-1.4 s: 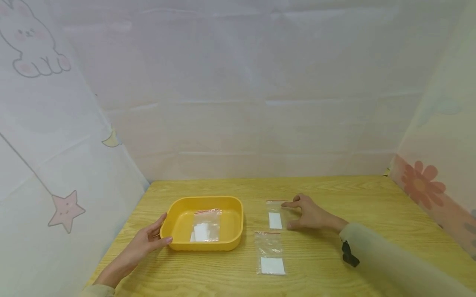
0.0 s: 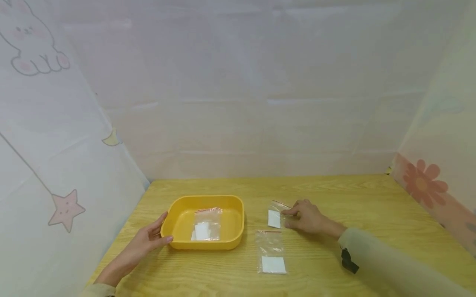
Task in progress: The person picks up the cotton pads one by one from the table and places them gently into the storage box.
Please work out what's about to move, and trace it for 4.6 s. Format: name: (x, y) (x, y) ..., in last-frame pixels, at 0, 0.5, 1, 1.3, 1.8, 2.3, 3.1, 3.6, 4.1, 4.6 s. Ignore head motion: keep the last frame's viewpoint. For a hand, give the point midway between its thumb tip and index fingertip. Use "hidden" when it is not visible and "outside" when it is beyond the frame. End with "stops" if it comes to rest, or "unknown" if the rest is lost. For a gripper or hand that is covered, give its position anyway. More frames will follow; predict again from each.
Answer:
cotton pad in clear zip bag: (277, 214) (276, 217) (279, 215) (279, 215) (281, 216) (282, 215) (282, 201) (278, 199) (256, 195) (224, 205)
right hand: (288, 221) (287, 218) (288, 219) (289, 215) (292, 218) (293, 218) (296, 197) (288, 197) (265, 194) (232, 202)

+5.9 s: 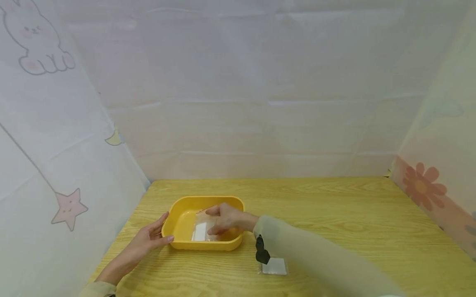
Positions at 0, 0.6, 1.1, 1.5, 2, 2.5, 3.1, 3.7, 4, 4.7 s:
cotton pad in clear zip bag: (274, 262) (274, 262) (271, 252) (280, 240) (285, 231) (284, 230) (285, 231) (284, 229) (286, 230) (280, 219)
right hand: (211, 225) (244, 213) (282, 257) (292, 248) (298, 237) (296, 234) (296, 238) (297, 236) (295, 235) (289, 220)

